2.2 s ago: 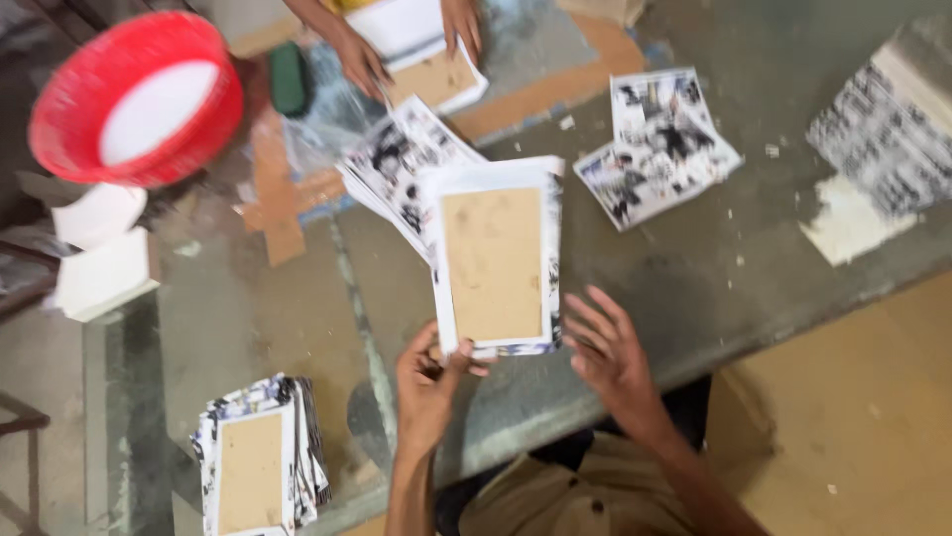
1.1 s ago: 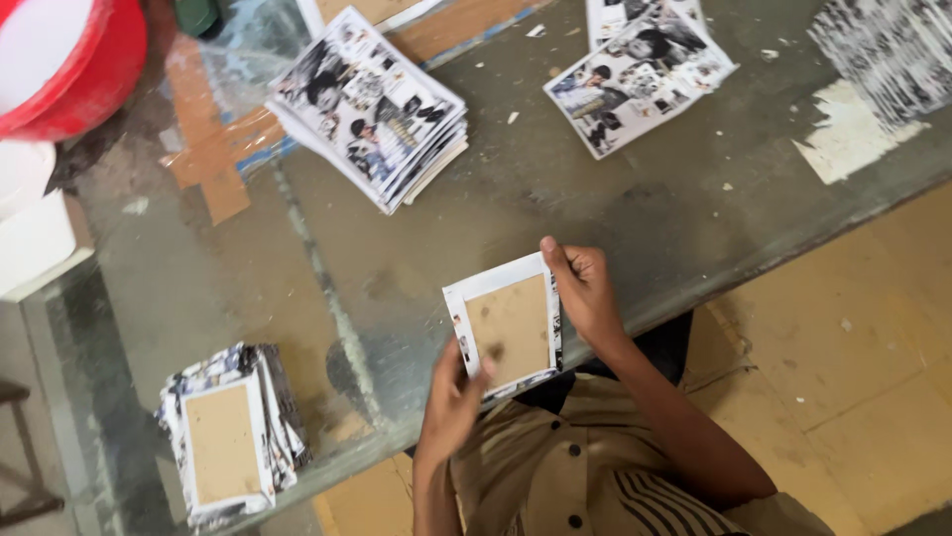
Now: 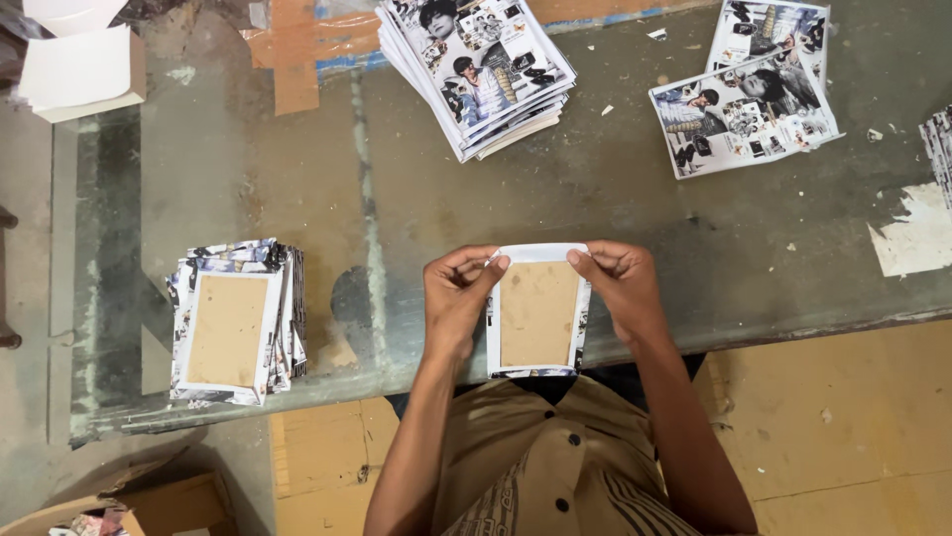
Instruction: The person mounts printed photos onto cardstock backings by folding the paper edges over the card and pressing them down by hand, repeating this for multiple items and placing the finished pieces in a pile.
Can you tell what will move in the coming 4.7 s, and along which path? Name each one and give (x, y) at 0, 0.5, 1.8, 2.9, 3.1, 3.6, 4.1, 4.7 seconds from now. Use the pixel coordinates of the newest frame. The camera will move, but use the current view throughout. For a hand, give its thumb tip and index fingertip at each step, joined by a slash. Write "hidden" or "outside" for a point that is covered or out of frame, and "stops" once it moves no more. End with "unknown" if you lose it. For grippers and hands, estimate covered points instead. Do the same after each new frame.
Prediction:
photo collage print with brown card backing: (537, 310) (530, 320) (527, 320) (513, 312) (515, 309) (502, 300) outside (232, 325)
left hand: (505, 262)/(505, 253) (502, 278)/(505, 239) (446, 159)/(453, 134) (485, 160)/(507, 163) (506, 218)/(502, 223) (449, 265)/(452, 264) (205, 395)/(174, 386) (399, 208)/(390, 180)
right hand: (572, 256)/(564, 255) (548, 269)/(547, 258) (522, 316)/(525, 268) (518, 329)/(588, 249) (524, 348)/(583, 267) (550, 334)/(600, 279) (561, 318)/(597, 287) (562, 325)/(585, 299)

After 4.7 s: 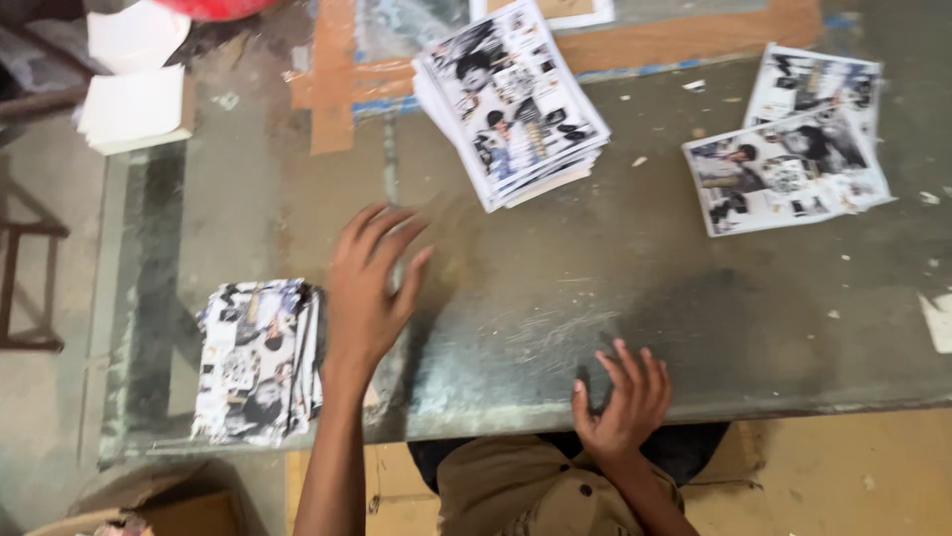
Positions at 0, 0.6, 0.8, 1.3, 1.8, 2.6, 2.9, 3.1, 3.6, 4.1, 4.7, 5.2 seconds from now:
photo collage print with brown card backing: (785, 171) (785, 171) (785, 171) (762, 167) (704, 309) (593, 356) (588, 351) (592, 343) (595, 336) (591, 328) (583, 314) (572, 360)
left hand: (421, 259)/(414, 231) (598, 134)/(577, 124) (592, 116)/(580, 120) (730, 219)/(748, 180) (664, 282)/(687, 276) (530, 329)/(558, 297) (557, 327)/(568, 291) (559, 338)/(577, 297) (569, 329)/(583, 305) (525, 326)/(477, 279) (557, 305)/(534, 312) (553, 352)/(577, 311)
right hand: (582, 377)/(606, 353) (573, 377)/(584, 353) (572, 380)/(584, 355) (565, 387)/(577, 363) (704, 346)/(757, 281) (607, 331)/(603, 297) (620, 334)/(607, 296) (613, 336)/(600, 303) (615, 353)/(666, 290) (614, 347)/(683, 289) (592, 352)/(675, 305) (603, 358)/(594, 323)

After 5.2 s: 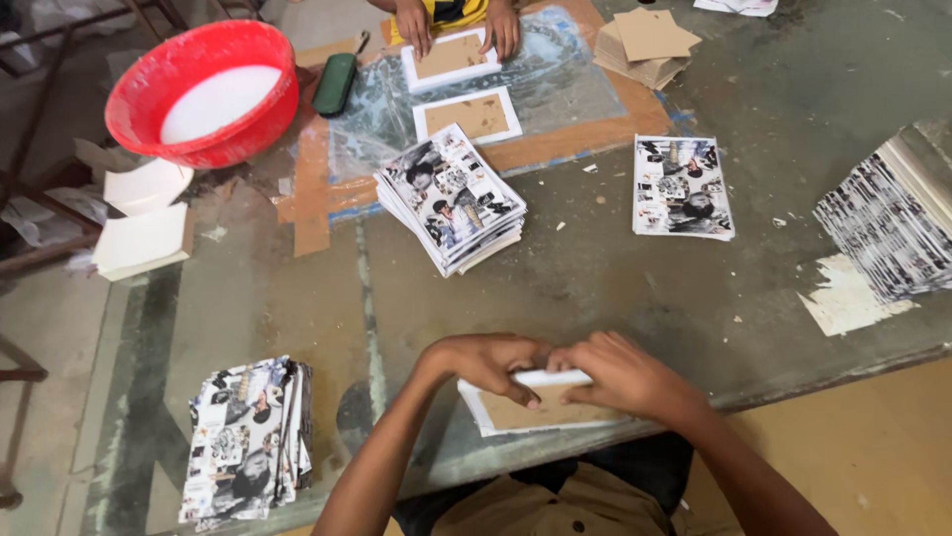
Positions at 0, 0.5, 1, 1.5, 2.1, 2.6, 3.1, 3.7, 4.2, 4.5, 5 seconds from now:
photo collage print with brown card backing: (544, 402) (557, 385) (572, 377) (559, 365) (568, 378) (551, 380) (552, 385) (552, 405) (543, 394) (539, 392) (540, 406)
left hand: (527, 398)/(544, 359) (535, 367)/(550, 338) (517, 383)/(485, 333) (526, 374)/(494, 338) (529, 377)/(525, 396) (496, 318)/(518, 335) (516, 330)/(521, 331) (539, 372)/(541, 333) (524, 331)/(533, 340) (538, 259)/(523, 242) (578, 274)/(565, 249)
right hand: (572, 398)/(559, 367) (579, 364)/(571, 339) (620, 395)/(652, 339) (603, 399)/(635, 356) (601, 382)/(630, 346) (584, 314)/(568, 319) (574, 318)/(569, 322) (558, 363)/(556, 336) (544, 395)/(543, 340) (540, 403)/(548, 343) (538, 414)/(579, 329)

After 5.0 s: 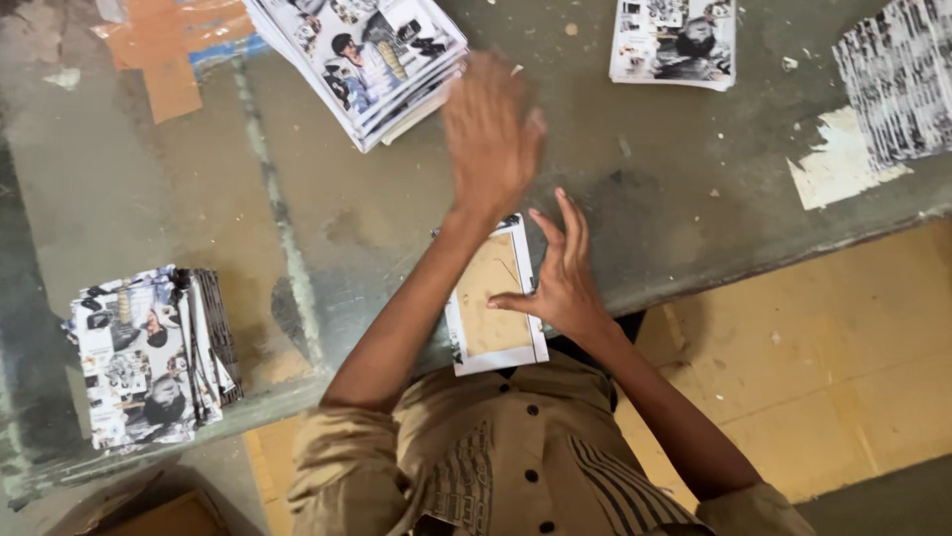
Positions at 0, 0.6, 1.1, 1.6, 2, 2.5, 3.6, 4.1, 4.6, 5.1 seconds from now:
photo collage print with brown card backing: (489, 295) (475, 306) (498, 134) (466, 276) (472, 276) (471, 281) (468, 283) (463, 296) (451, 297) (452, 271)
left hand: (541, 136)/(526, 99) (513, 201)/(484, 211) (421, 234)/(408, 174) (399, 241)/(432, 241) (404, 227)/(431, 234) (423, 237)/(425, 227) (430, 233)/(439, 208) (479, 188)/(457, 139) (521, 165)/(513, 125) (468, 176)/(445, 184)
right hand: (487, 302)/(538, 208) (471, 335)/(547, 243) (566, 281)/(616, 216) (525, 215)/(485, 207) (528, 207)/(502, 223) (500, 228)/(491, 218) (466, 302)/(458, 234) (462, 320)/(486, 247) (450, 316)/(494, 213) (436, 319)/(515, 225)

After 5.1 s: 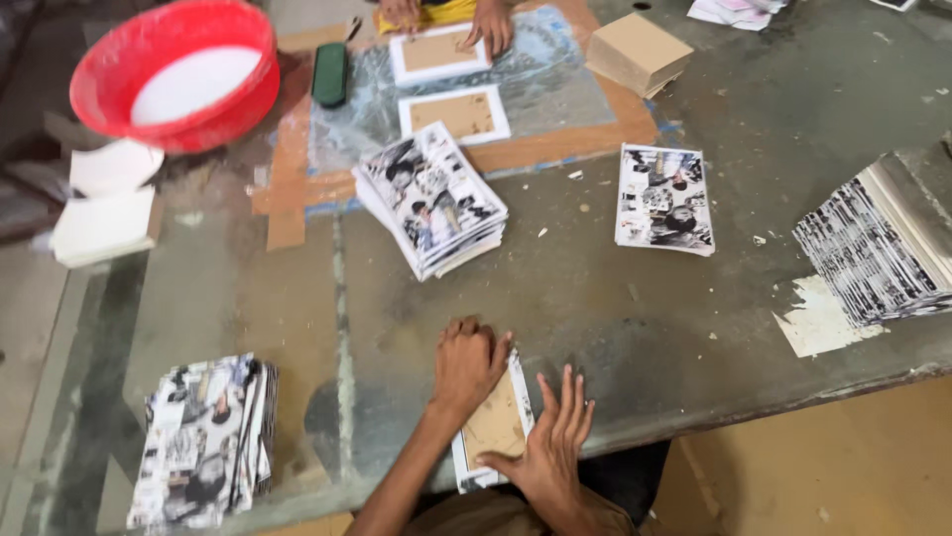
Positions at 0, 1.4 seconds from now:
photo collage print with brown card backing: (492, 415) (228, 497)
left hand: (513, 333)/(493, 339) (452, 474)/(442, 457)
right hand: (474, 459)/(550, 376) (628, 346)/(649, 309)

